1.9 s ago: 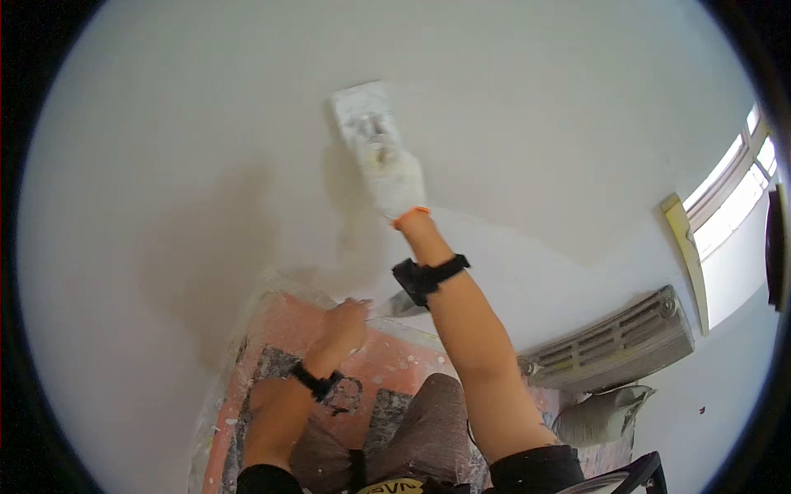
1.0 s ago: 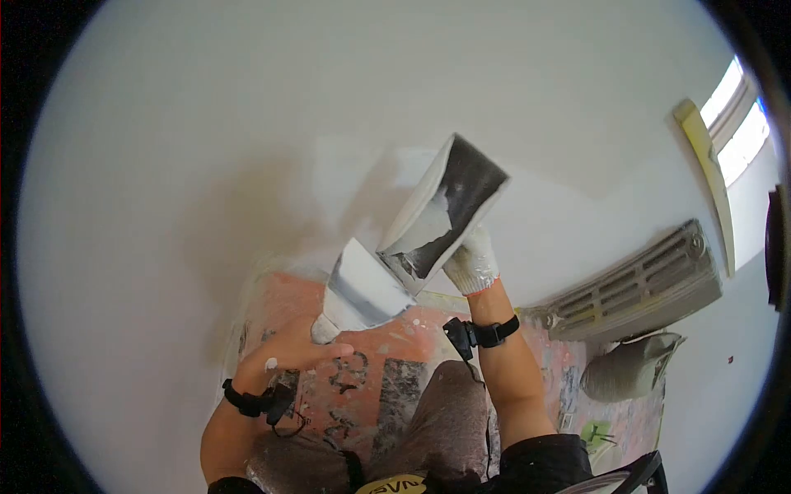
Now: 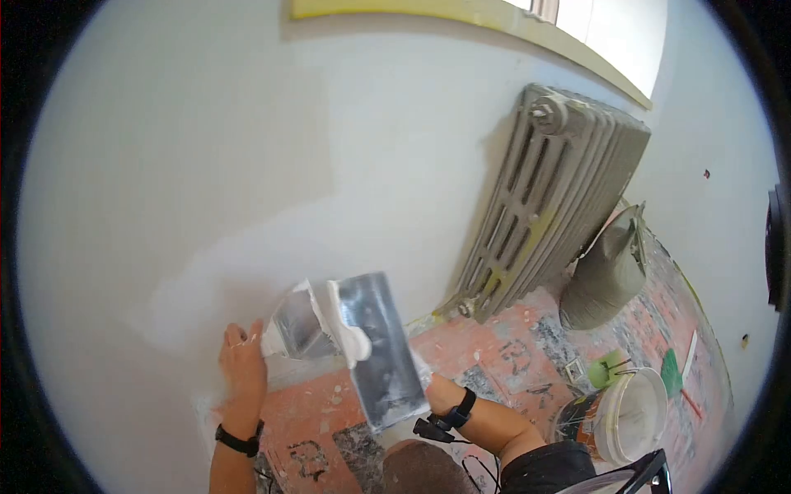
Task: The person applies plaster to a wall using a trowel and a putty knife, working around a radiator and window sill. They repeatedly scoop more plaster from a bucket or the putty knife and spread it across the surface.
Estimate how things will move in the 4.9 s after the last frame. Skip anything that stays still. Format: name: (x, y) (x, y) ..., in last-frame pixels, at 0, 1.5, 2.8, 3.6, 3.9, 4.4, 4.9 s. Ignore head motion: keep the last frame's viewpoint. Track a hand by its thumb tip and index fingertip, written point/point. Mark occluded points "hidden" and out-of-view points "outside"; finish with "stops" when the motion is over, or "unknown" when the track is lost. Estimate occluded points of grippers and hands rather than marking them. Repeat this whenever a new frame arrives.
rectangular steel plastering trowel: (378, 351) (483, 115) (417, 372) (413, 374) (493, 212) (488, 102) (455, 96)
wide-blade putty knife: (297, 325) (328, 330) (296, 314) (309, 321) (265, 311) (266, 360) (240, 340)
left hand: (256, 346)/(258, 329) (328, 370)/(321, 353) (293, 353)/(283, 342) (261, 345)/(273, 317) (227, 342)/(229, 325) (218, 389)/(216, 373) (190, 354)/(194, 342)
right hand: (373, 347)/(357, 353) (504, 110)/(493, 119) (447, 366)/(426, 366) (435, 355)/(406, 363) (523, 201)/(498, 219) (520, 106)/(508, 117) (497, 98)/(494, 118)

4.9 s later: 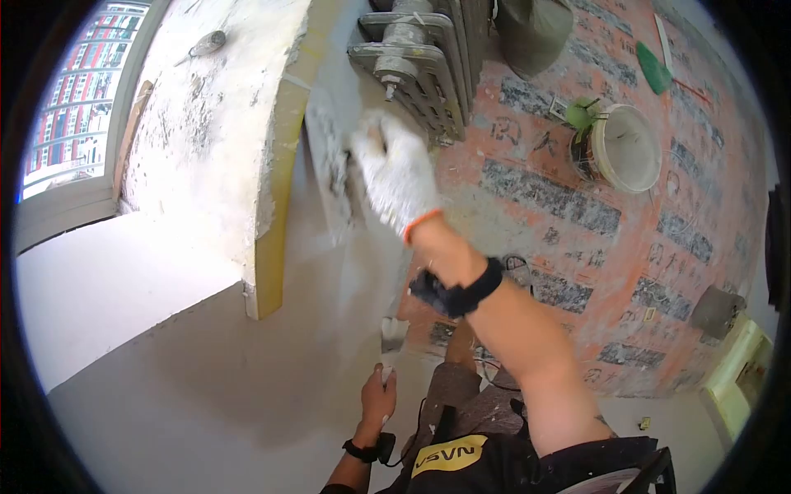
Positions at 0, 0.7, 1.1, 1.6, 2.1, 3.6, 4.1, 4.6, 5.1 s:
rectangular steel plastering trowel: (332, 170) (355, 139) (319, 270) (358, 242) (350, 193) (306, 341) (314, 290) (370, 263) (353, 122)
wide-blade putty knife: (392, 340) (402, 339) (397, 344) (402, 351) (401, 354) (408, 355) (412, 357) (410, 361) (407, 349)
left hand: (392, 374)/(382, 365) (401, 372)/(389, 363) (397, 388)/(389, 379) (406, 381)/(392, 373) (402, 384)/(390, 377) (417, 385)/(396, 382) (418, 398)/(410, 386) (419, 379)/(403, 373) (412, 379)/(397, 374)
right hand: (359, 133)/(366, 129) (384, 97)/(377, 101) (339, 271)/(349, 247) (388, 221)/(385, 214) (370, 152)/(372, 148) (326, 362)/(326, 342) (334, 316)/(338, 298) (389, 266)/(392, 256) (380, 81)/(380, 80)

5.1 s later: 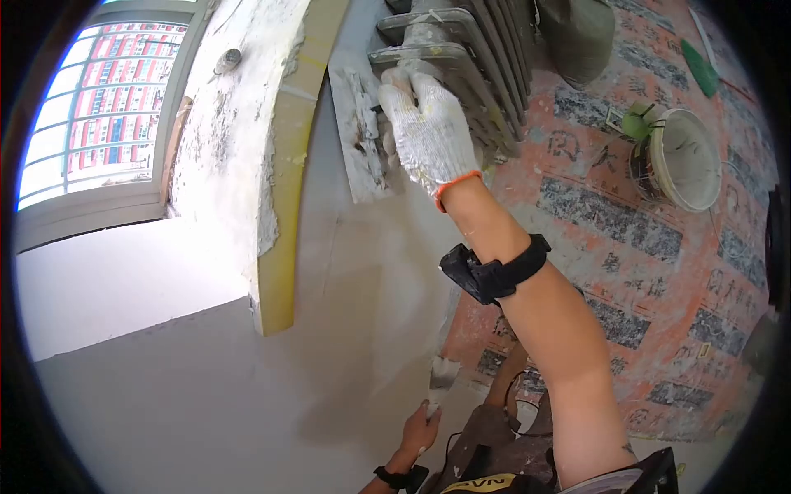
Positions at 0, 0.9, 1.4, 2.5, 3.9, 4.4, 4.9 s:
rectangular steel plastering trowel: (363, 133) (326, 312) (343, 303) (410, 169) (516, 319) (600, 276) (652, 257)
wide-blade putty knife: (440, 378) (448, 379) (459, 384) (451, 370) (434, 309) (530, 286) (625, 294)
left hand: (440, 410)/(427, 401) (446, 413)/(433, 406) (446, 415)/(430, 404) (449, 401)/(437, 393) (442, 351)/(435, 334) (498, 324)/(498, 296) (623, 340)/(605, 323)
right hand: (386, 86)/(393, 85) (352, 347)/(355, 316) (375, 335)/(382, 304) (434, 154)/(438, 165) (521, 298)/(519, 299) (602, 269)/(589, 276) (649, 235)/(646, 236)

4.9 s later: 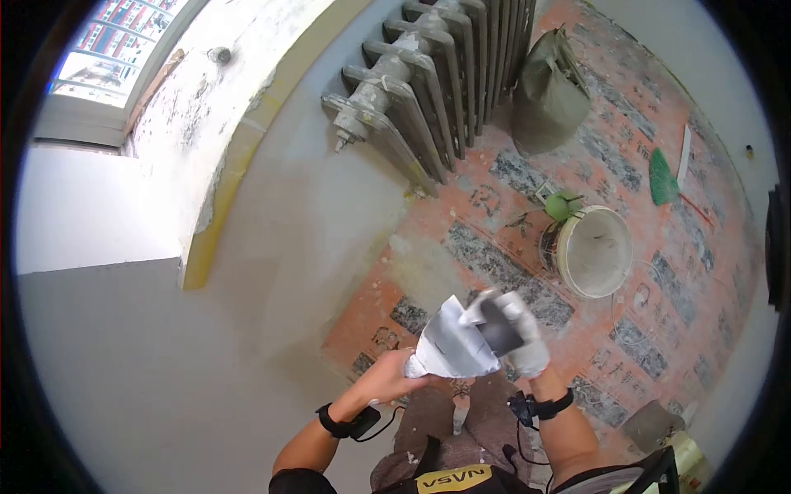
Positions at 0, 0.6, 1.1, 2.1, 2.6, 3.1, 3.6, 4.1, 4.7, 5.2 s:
rectangular steel plastering trowel: (492, 326) (593, 333) (602, 343) (591, 345) (595, 318) (512, 322) (429, 297) (340, 213) (322, 170) (262, 292)
wide-blade putty knife: (449, 346) (545, 274) (546, 243) (549, 255) (568, 261) (501, 332) (335, 386) (316, 335) (351, 314) (356, 306)
left hand: (433, 378)/(427, 361) (532, 304)/(515, 283) (540, 247)/(533, 240) (551, 258)/(549, 250) (553, 269)/(548, 258) (448, 334)/(457, 324) (340, 410)/(337, 402) (323, 349)/(318, 343) (356, 317)/(353, 313) (364, 326)/(360, 321)
right hand: (494, 308)/(493, 308) (603, 331)/(602, 334) (607, 345)/(608, 347) (596, 345)/(595, 347) (603, 314)/(596, 313) (510, 320)/(495, 327) (420, 284)/(405, 292) (352, 215)/(344, 205) (333, 171)/(336, 151) (271, 285)/(265, 274)

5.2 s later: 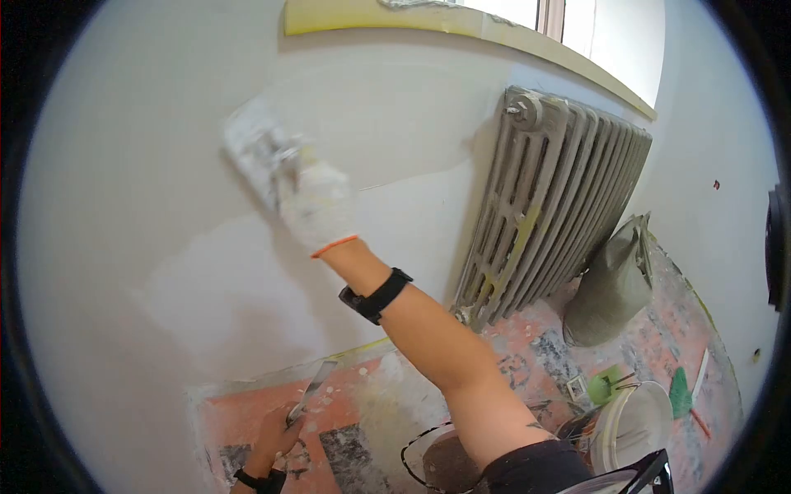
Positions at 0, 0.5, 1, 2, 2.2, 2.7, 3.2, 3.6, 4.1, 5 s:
rectangular steel plastering trowel: (266, 158) (480, 138) (456, 125) (375, 356) (395, 333) (352, 344) (481, 146) (475, 148) (450, 233) (394, 353)
wide-blade putty knife: (314, 385) (337, 389) (345, 388) (310, 369) (303, 340) (292, 329) (311, 345) (316, 347) (323, 352) (340, 364)
left hand: (303, 419)/(302, 410) (328, 420)/(321, 412) (335, 417)/(331, 410) (325, 415)/(316, 415) (325, 393)/(317, 399) (325, 379)/(318, 385) (331, 390)/(323, 393) (334, 395)/(328, 398) (338, 396)/(330, 400) (352, 407)/(345, 405)
right hand: (287, 166)/(301, 144) (493, 141)/(502, 133) (469, 126)/(482, 121) (371, 347)/(365, 337) (409, 335)/(405, 321) (390, 343)/(384, 330) (497, 142)/(509, 139) (488, 143)/(505, 143) (458, 235)/(471, 235) (398, 343)/(384, 328)

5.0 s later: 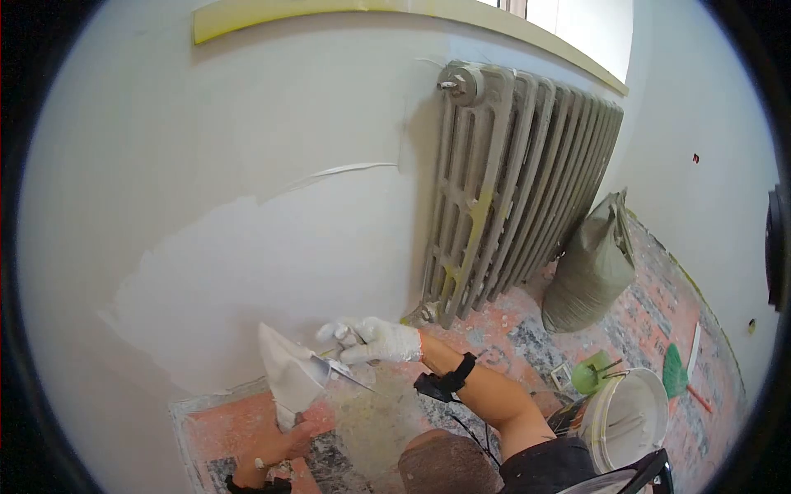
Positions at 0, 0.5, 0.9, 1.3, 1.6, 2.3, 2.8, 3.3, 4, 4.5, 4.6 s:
rectangular steel plastering trowel: (342, 364) (356, 363) (442, 295) (535, 267) (561, 278) (551, 280) (512, 293) (548, 305) (557, 313) (511, 313) (498, 315)
wide-blade putty knife: (292, 377) (329, 336) (258, 280) (385, 83) (429, 64) (385, 60) (173, 143) (392, 125) (410, 107) (214, 178) (192, 202)
left hand: (308, 421)/(302, 418) (276, 348)/(283, 329) (222, 325)/(222, 286) (324, 129)/(356, 91) (378, 92)/(406, 68) (332, 93)/(358, 67) (129, 212)/(142, 165) (342, 174)/(364, 141) (372, 143)/(390, 118) (177, 239)/(191, 200) (160, 265)/(170, 227)
right hand: (345, 354)/(330, 338) (339, 351)/(324, 355) (426, 279)/(410, 297) (530, 238)/(510, 244) (550, 263)/(534, 258) (539, 270)/(524, 267) (511, 294)/(494, 293) (526, 276)/(510, 275) (549, 319)/(537, 320) (507, 317)/(494, 320) (492, 308)/(478, 310)

